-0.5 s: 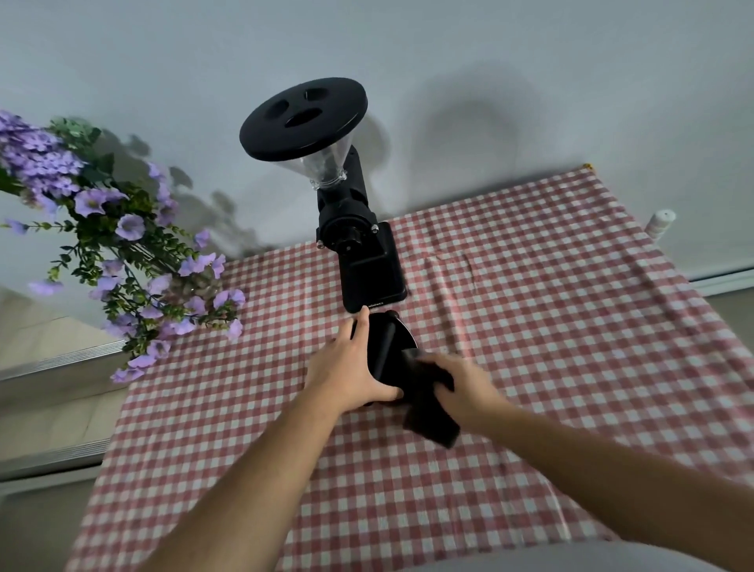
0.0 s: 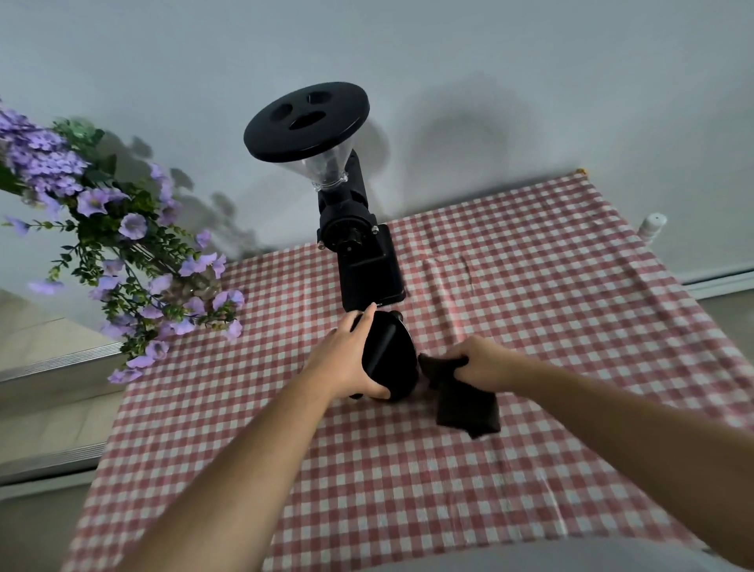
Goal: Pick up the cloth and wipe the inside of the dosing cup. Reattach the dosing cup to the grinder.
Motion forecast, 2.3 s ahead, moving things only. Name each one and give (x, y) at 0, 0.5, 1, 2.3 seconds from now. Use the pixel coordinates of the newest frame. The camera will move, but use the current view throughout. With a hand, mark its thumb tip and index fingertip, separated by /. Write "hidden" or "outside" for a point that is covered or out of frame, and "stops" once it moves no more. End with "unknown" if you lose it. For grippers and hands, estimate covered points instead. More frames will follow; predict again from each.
black dosing cup: (386, 356) (388, 350) (385, 350) (373, 319)
dark brown cloth: (463, 401) (475, 368) (486, 365) (486, 365)
left hand: (389, 394)/(373, 298) (383, 386)/(376, 298) (355, 378)/(342, 357) (330, 322)/(327, 311)
right hand: (458, 370)/(435, 371) (462, 337)/(459, 319) (427, 314)/(405, 305) (411, 302)/(404, 294)

